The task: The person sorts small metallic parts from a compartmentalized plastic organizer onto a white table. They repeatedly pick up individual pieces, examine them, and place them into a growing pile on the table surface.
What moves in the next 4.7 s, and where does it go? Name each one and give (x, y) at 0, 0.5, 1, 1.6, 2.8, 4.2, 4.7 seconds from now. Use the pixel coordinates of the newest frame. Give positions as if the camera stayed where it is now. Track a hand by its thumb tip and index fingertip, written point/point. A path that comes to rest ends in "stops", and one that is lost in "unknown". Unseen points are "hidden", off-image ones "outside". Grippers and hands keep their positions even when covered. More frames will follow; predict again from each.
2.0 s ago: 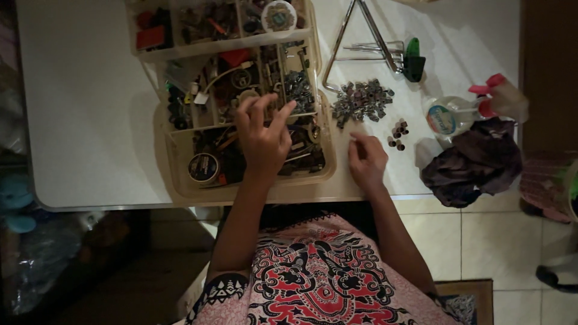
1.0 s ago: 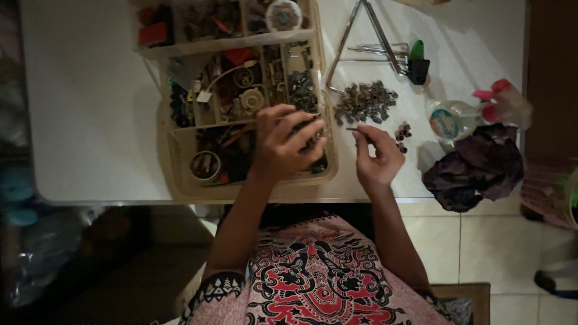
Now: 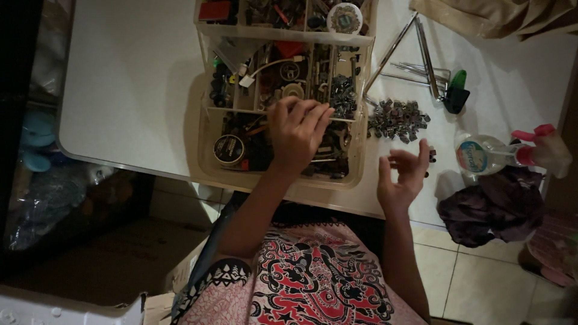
left hand: (330, 112)/(323, 106) (337, 118)/(334, 106) (338, 119)/(338, 101) (335, 120)/(329, 113) (346, 129)/(347, 122) stops
right hand: (383, 158)/(425, 142) (378, 170)/(403, 153) (376, 170)/(396, 152) (376, 170)/(393, 153) (381, 151)/(387, 139) (389, 117)/(393, 109) (409, 144)/(414, 144)

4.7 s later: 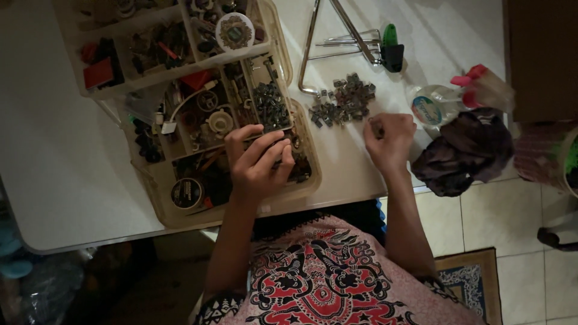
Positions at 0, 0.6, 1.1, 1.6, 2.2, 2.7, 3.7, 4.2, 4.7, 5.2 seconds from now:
pile of small metal parts: (343, 101) (343, 101) (343, 101) (343, 101) (334, 106) (326, 109) (335, 114) stops
small dark metal cap: hidden (355, 95) (358, 99) (374, 119) hidden hidden hidden hidden hidden hidden
small metal screw: hidden hidden hidden hidden hidden hidden (370, 103) (296, 136) hidden hidden
left hand: (286, 146)/(285, 141) (284, 147)/(284, 141) (284, 146)/(284, 142) (285, 147)/(283, 142) (286, 147)/(284, 143) (287, 149)/(284, 145) (287, 154)/(285, 149) (287, 145)/(283, 138) (278, 136)/(270, 132) (260, 135)/(253, 127)
right hand: (367, 126)/(371, 125) (353, 101)/(353, 94) (351, 100)/(353, 97) (372, 120)/(374, 118) (344, 100)/(353, 72) (334, 115)/(343, 90) (372, 107)/(372, 90) (304, 137)/(306, 127) (298, 145)/(302, 127) (325, 157)/(324, 147)

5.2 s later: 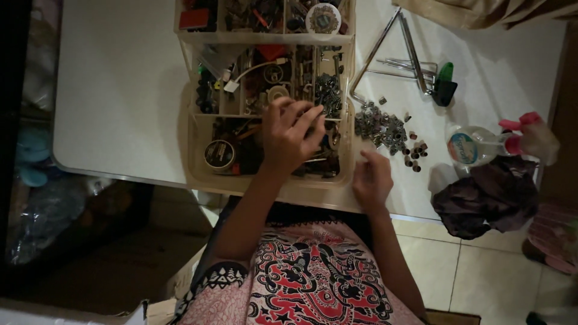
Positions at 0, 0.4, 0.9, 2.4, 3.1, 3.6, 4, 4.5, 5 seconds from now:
small metal screw: hidden hidden hidden (346, 131) (324, 111) hidden hidden hidden hidden
left hand: (319, 117)/(318, 107) (324, 124)/(326, 110) (328, 124)/(332, 108) (341, 137)/(340, 126) (321, 116)/(318, 109) (324, 125)/(324, 113) (327, 127)/(326, 114) (332, 128)/(329, 96) (333, 128)/(334, 117)
right hand: (361, 162)/(364, 152) (361, 160)/(365, 150) (377, 156)/(381, 150) (350, 134)/(354, 126) (373, 158)/(377, 147) (370, 165)/(377, 153) (368, 165)/(374, 154) (369, 164)/(374, 153) (381, 161)/(385, 154)

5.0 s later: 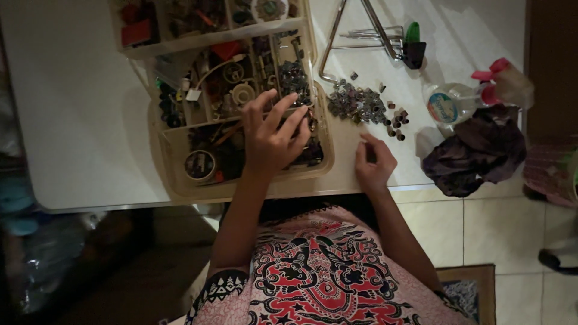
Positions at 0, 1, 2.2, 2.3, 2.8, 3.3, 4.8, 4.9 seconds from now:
small metal screw: hidden (361, 130) (324, 131) (320, 131) (287, 106) hidden hidden hidden
left hand: (302, 119)/(301, 108) (310, 128)/(309, 115) (320, 140)/(316, 133) (316, 136)/(310, 131) (286, 114)/(282, 107) (291, 120)/(288, 106) (312, 126)/(308, 97) (314, 126)/(305, 92)
right hand: (362, 143)/(364, 134) (361, 131)/(366, 125) (330, 135)/(328, 128) (328, 135)/(327, 127) (356, 139)/(359, 126) (350, 146)/(356, 130) stops

